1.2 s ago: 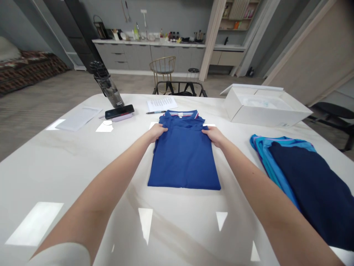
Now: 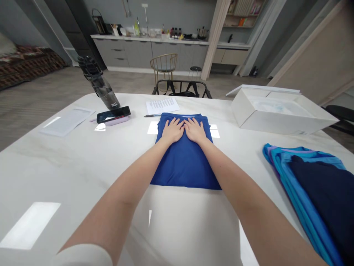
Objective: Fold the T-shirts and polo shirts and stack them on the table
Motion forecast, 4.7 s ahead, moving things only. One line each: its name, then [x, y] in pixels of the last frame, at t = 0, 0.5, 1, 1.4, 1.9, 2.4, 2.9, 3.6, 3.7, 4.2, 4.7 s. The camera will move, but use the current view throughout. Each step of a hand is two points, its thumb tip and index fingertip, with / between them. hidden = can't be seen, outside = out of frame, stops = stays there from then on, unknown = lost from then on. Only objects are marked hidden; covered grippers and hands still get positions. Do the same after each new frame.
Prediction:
royal blue polo shirt with striped trim: [185, 153] [185, 153] [185, 153] [185, 153] [185, 153] [185, 153] [184, 155] [195, 209] [197, 229] [193, 207] [193, 208]
left hand: [184, 128]/[186, 122] [182, 130]/[176, 122] [182, 147]/[175, 138] [178, 162]/[182, 155] [185, 181]/[178, 162] [173, 195]/[173, 175] [150, 196]/[164, 182] outside outside [170, 174]/[163, 158] [170, 163]/[168, 161]
right hand: [185, 125]/[183, 121] [192, 129]/[201, 123] [187, 146]/[188, 139] [192, 160]/[189, 151] [190, 181]/[197, 163] [203, 197]/[204, 177] [222, 193]/[223, 189] outside outside [215, 173]/[222, 160] [215, 167]/[215, 162]

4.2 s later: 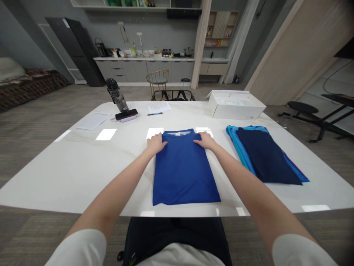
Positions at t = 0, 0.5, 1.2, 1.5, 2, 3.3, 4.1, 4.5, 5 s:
royal blue polo shirt with striped trim: [184, 167] [183, 168] [257, 157] [308, 158] [269, 161] [247, 156] [121, 154] [92, 156] [104, 147]
stack of folded navy, turquoise and purple shirts: [263, 154] [263, 154] [263, 154] hidden hidden hidden [120, 153] [96, 157] [87, 154]
left hand: [166, 142]/[162, 135] [166, 137]/[165, 137] [270, 123]/[275, 115] [295, 106]/[291, 103] [253, 122]/[251, 121] [228, 146]/[228, 136] [111, 141]/[113, 139] [77, 141]/[81, 143] [139, 127]/[143, 128]
right hand: [194, 140]/[198, 134] [194, 137]/[194, 136] [332, 141]/[324, 126] outside [302, 122]/[297, 118] [260, 145]/[259, 138] unknown

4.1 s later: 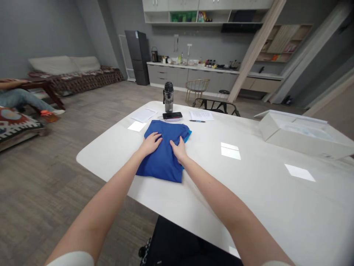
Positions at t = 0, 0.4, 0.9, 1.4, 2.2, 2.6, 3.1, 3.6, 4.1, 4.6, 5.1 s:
royal blue polo shirt with striped trim: [163, 151] [140, 146] [155, 141] [231, 158] [236, 181] [242, 198] [243, 203] [240, 203] [240, 203] [237, 200] [236, 198]
stack of folded navy, turquoise and purple shirts: [168, 151] [147, 149] [140, 143] stops
left hand: [163, 138]/[163, 136] [136, 130]/[137, 132] [192, 133]/[194, 134] [291, 200]/[293, 205] [253, 186]/[255, 184] [263, 192]/[255, 195] [237, 153]/[231, 152] [227, 146]/[231, 147] [225, 150]/[220, 144] [213, 142]/[212, 140] [201, 136]/[201, 134]

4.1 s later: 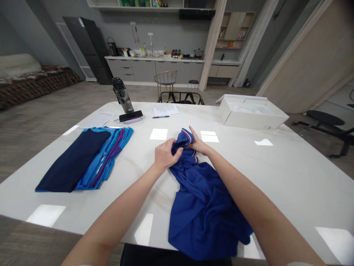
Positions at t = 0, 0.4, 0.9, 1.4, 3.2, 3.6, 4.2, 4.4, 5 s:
royal blue polo shirt with striped trim: [200, 194] [199, 191] [199, 189] [199, 187] [192, 177] [193, 175] [192, 175] [192, 175] [192, 164]
left hand: [179, 145]/[175, 140] [169, 139]/[169, 136] [160, 133]/[160, 132] [156, 126]/[159, 128] [175, 143]/[174, 138] [175, 142]/[174, 136] [176, 142]/[174, 136] [176, 135]/[175, 133] [179, 126]/[177, 124]
right hand: [185, 148]/[186, 129] [185, 135]/[184, 134] [169, 143]/[175, 145] [177, 136]/[175, 135] [221, 144]/[220, 141] unknown

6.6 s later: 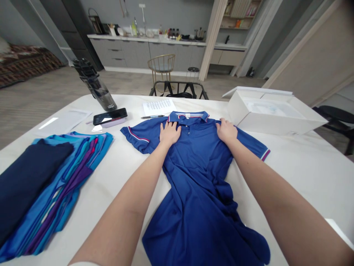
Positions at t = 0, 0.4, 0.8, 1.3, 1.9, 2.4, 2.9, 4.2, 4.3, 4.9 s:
royal blue polo shirt with striped trim: [195, 174] [195, 180] [196, 179] [196, 192] [192, 191] [203, 210] [200, 206] [194, 195] stops
left hand: [180, 126]/[178, 122] [193, 159]/[193, 152] [204, 224]/[206, 211] [182, 263]/[189, 255] outside outside outside outside outside outside
right hand: [217, 123]/[221, 120] [202, 161]/[201, 155] [209, 205]/[208, 197] [227, 252]/[218, 234] outside outside outside outside outside outside

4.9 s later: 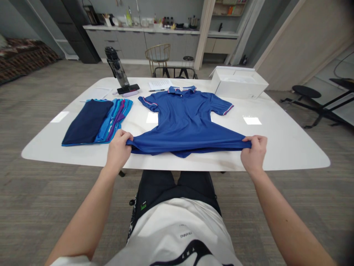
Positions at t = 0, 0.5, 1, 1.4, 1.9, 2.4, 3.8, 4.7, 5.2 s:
royal blue polo shirt with striped trim: [185, 123] [184, 126] [185, 129] [184, 131] [184, 131] [184, 131] [184, 131] [183, 126] [183, 130]
left hand: [128, 145]/[133, 143] [147, 159]/[156, 156] [149, 171]/[151, 168] [162, 144]/[162, 135] [173, 133]/[171, 125] [178, 115]/[175, 108] [168, 98]/[165, 96] [169, 89]/[169, 90] [161, 96]/[155, 94]
right hand: [246, 150]/[239, 142] [216, 162]/[211, 160] [225, 158]/[231, 165] [209, 145]/[207, 138] [193, 132]/[193, 126] [191, 113]/[193, 109] [198, 96]/[201, 95] [190, 92]/[193, 90] [207, 95]/[212, 96]

